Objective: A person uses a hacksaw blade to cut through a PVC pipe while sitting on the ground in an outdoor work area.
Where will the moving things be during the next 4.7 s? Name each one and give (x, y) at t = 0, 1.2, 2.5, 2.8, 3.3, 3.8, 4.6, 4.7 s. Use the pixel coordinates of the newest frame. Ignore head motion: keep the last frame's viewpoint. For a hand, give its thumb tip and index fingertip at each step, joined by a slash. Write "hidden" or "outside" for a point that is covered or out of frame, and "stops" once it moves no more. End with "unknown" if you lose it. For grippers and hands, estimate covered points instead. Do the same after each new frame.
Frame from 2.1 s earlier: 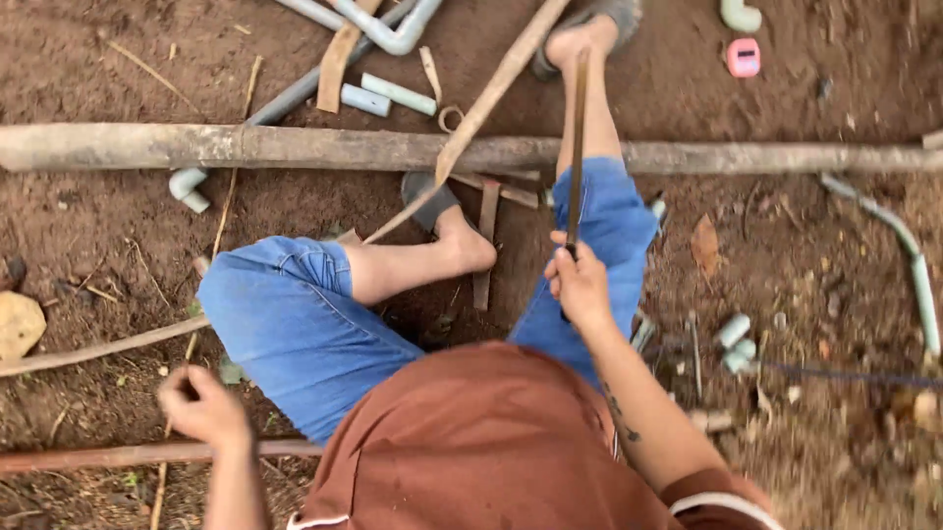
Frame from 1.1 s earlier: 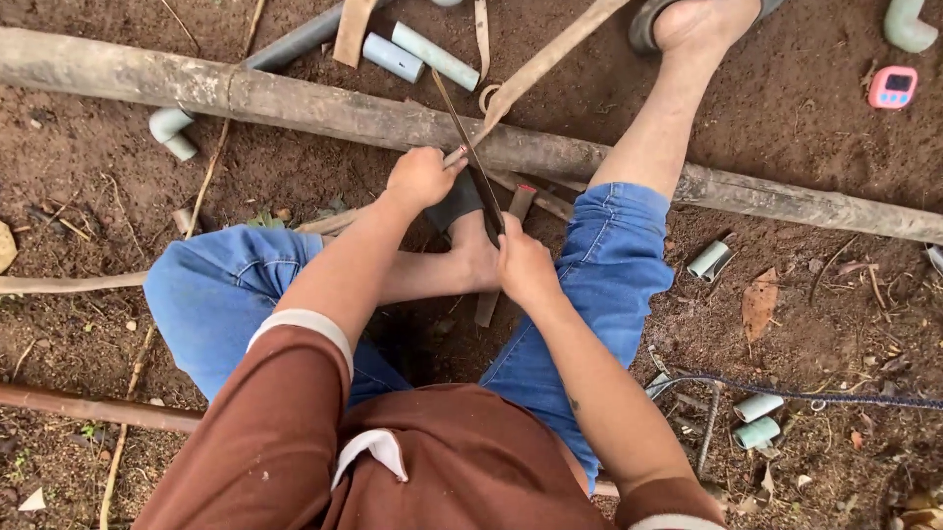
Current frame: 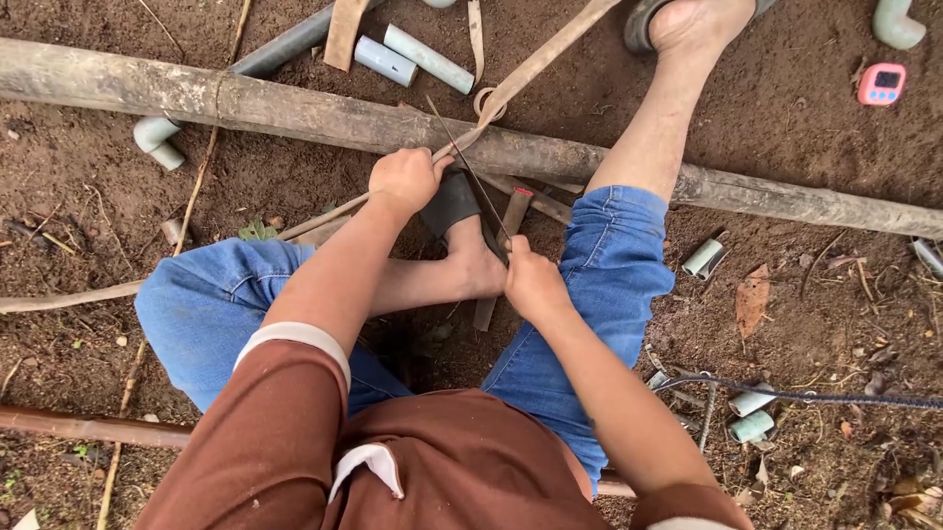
hand saw blade with black handle: (474, 180) (496, 177) (491, 125) (556, 15) (574, 115) (614, 149) (628, 154) (610, 156)
long bent flattened tan PVC pipe: (445, 152) (448, 153) (464, 112) (480, 81) (478, 119) (474, 72) (502, 101) (521, 114)
left hand: (443, 159)/(421, 177) (444, 162)/(421, 175) (419, 222)/(365, 208) (403, 222)/(353, 218) (435, 173)/(402, 156) (422, 113)/(410, 91) (463, 119)/(459, 95) (494, 125)/(482, 110)
right hand: (508, 254)/(511, 249) (524, 229)/(525, 233) (511, 193)/(506, 201) (548, 128)/(545, 120) (555, 189)/(538, 196) (567, 220)/(550, 211) (577, 227)/(562, 219) (571, 233)/(558, 223)

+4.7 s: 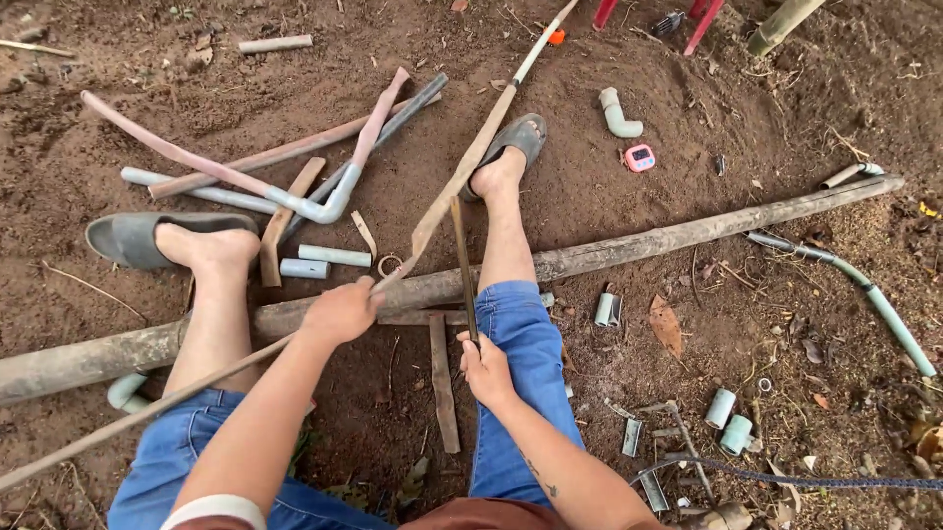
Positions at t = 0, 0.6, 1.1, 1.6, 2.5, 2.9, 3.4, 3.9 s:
hand saw blade with black handle: (466, 277) (414, 320) (409, 327) (416, 337) (414, 336) (413, 338) (412, 334) (437, 334)
long bent flattened tan PVC pipe: (387, 281) (384, 319) (391, 322) (392, 321) (392, 314) (391, 315) (389, 315) (390, 304)
left hand: (373, 297)/(364, 293) (375, 327)/(360, 347) (383, 329)/(372, 346) (383, 330)/(372, 346) (387, 325)/(370, 338) (387, 327)/(372, 337) (384, 327)/(369, 338) (389, 304)/(368, 322)
right hand: (472, 341)/(460, 339) (451, 386)/(446, 363) (445, 381)/(445, 364) (450, 392)/(448, 375) (439, 397)/(439, 382) (435, 396)/(436, 386) (437, 387)/(434, 384) (455, 386)/(446, 382)

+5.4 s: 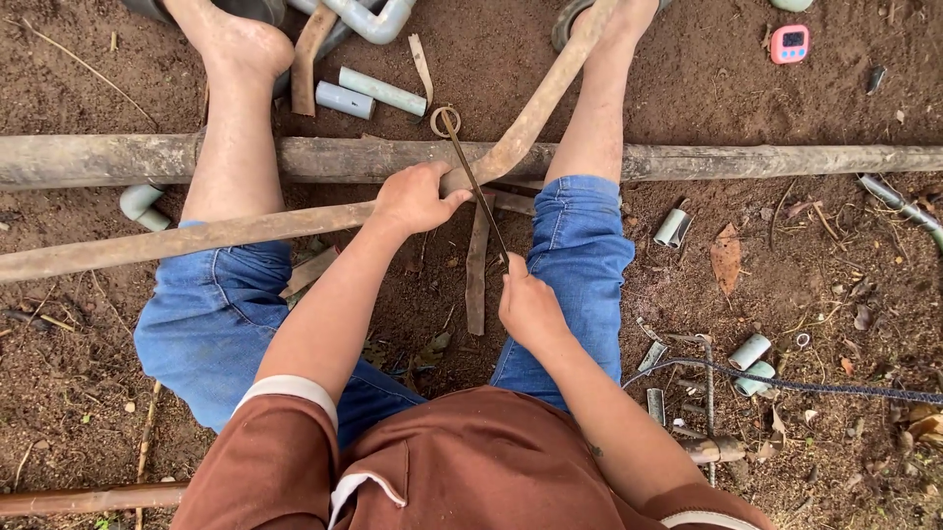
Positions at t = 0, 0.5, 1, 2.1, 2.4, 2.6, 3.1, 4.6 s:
long bent flattened tan PVC pipe: (458, 180) (459, 184) (454, 180) (466, 175) (471, 171) (470, 168) (461, 157) (447, 176)
left hand: (463, 199)/(447, 175) (462, 201)/(446, 177) (460, 198)/(443, 176) (470, 189)/(450, 167) (471, 182)/(452, 161) (472, 182)/(453, 159) (462, 173)/(444, 151) (452, 187)/(433, 166)
right hand: (510, 277)/(508, 262) (505, 278)/(503, 264) (500, 269)/(501, 257) (504, 256)/(506, 236) (510, 259)/(513, 239) (511, 262)/(514, 242) (511, 266)/(512, 249) (501, 263)/(501, 251)

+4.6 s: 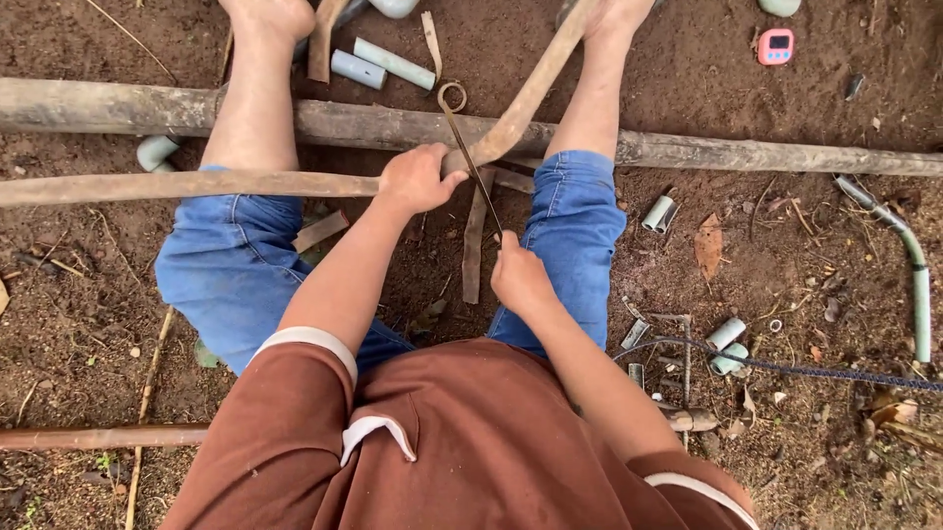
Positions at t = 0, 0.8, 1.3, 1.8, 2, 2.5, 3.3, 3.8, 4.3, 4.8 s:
hand saw blade with black handle: (473, 174) (469, 158) (472, 162) (471, 164) (471, 158) (478, 155) (482, 168) stops
right hand: (502, 249)/(501, 240) (497, 235)/(495, 222) (499, 240)/(496, 228) (497, 241)/(495, 231) (493, 232)/(494, 221) (499, 224)/(500, 211) (509, 244)/(513, 226) (505, 241)/(509, 223) (503, 251)/(505, 233) (499, 246)/(501, 233)

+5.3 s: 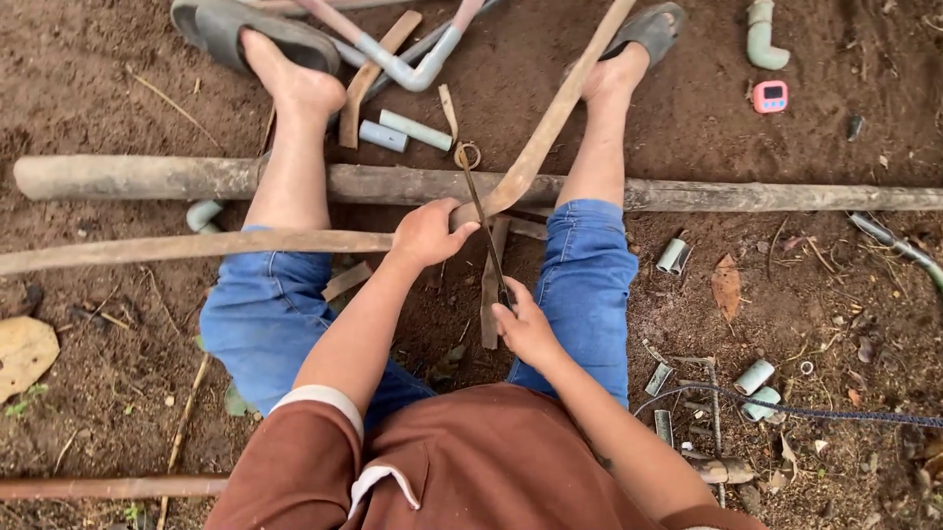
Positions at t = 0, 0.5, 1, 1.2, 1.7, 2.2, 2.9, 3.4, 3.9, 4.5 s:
hand saw blade with black handle: (485, 228) (493, 214) (508, 225) (507, 222) (505, 226) (482, 227) (483, 235) (491, 247) (495, 270) (475, 227)
left hand: (472, 224)/(456, 207) (471, 228)/(454, 209) (472, 229)/(455, 210) (472, 229)/(455, 211) (473, 233)/(454, 213) (474, 241)/(454, 216) (460, 235)/(448, 219) (467, 223)/(453, 222) (458, 223)/(449, 228) (458, 230)/(449, 232)
right hand: (499, 302)/(507, 283) (522, 302)/(511, 295) (526, 307)/(525, 286) (526, 307)/(525, 285) (526, 303)/(523, 282) (517, 302)/(516, 280) (514, 302)/(497, 323) (524, 312)/(508, 334) (530, 316)/(518, 343) (506, 279)/(495, 306)

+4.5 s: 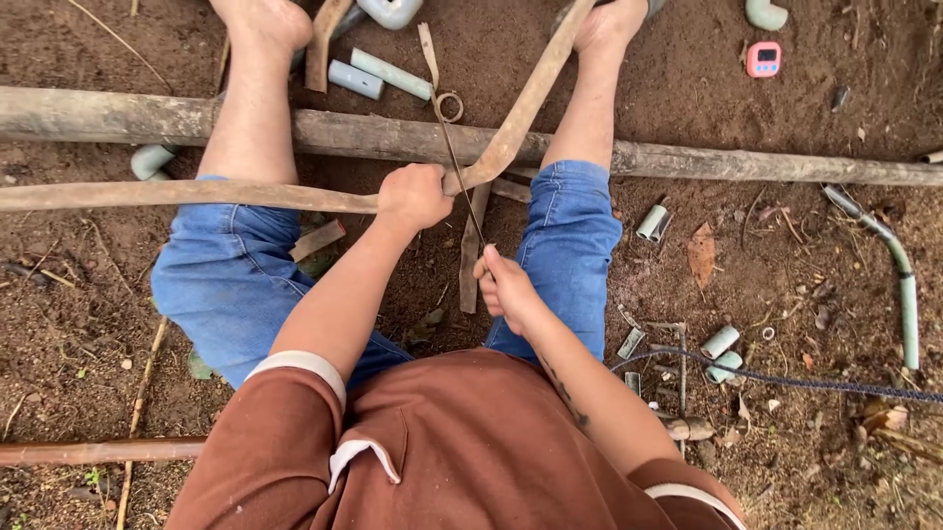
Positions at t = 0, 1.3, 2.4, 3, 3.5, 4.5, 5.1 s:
right hand: (491, 247)/(479, 274) (492, 257)/(478, 288) (488, 252)/(476, 281) (487, 238)/(476, 269) (489, 238)/(477, 270) (495, 249)/(483, 280) (505, 262)/(494, 294)

